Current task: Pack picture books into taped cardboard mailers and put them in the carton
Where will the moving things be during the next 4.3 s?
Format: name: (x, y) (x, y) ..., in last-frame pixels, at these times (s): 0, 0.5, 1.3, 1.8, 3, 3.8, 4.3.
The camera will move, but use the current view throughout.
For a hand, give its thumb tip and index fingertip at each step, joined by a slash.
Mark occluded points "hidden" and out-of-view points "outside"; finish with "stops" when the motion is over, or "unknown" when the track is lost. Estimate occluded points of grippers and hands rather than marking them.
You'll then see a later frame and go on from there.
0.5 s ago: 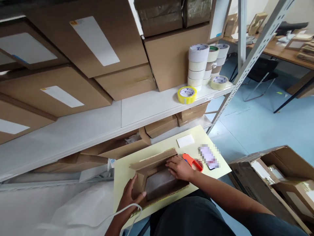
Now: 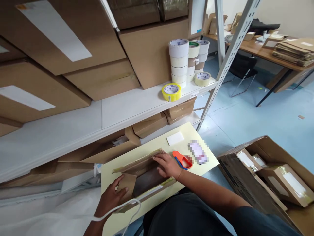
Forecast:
small cardboard mailer box: (145, 180) (145, 184) (148, 188) (148, 179) (142, 182) (125, 192) (125, 192)
orange and blue tape dispenser: (183, 161) (183, 161) (183, 161) (183, 161) (169, 165) (133, 206) (136, 190)
left hand: (128, 186)/(125, 175) (126, 184)/(126, 174) (131, 188)/(128, 180) (129, 206)/(121, 191) (125, 202)/(120, 189) (110, 206)/(119, 201) (100, 203)/(107, 199)
right hand: (158, 169)/(152, 159) (156, 194)/(147, 174) (158, 180)/(154, 172) (166, 169)/(161, 166) (175, 176)/(170, 170) (139, 212)/(138, 204) (134, 189)/(142, 185)

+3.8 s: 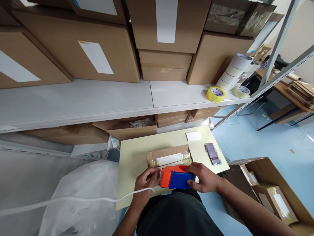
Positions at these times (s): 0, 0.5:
orange and blue tape dispenser: (177, 177) (174, 166)
left hand: (160, 171)/(161, 171) (138, 169)/(139, 168)
right hand: (188, 182)/(183, 176) (177, 164)/(181, 163)

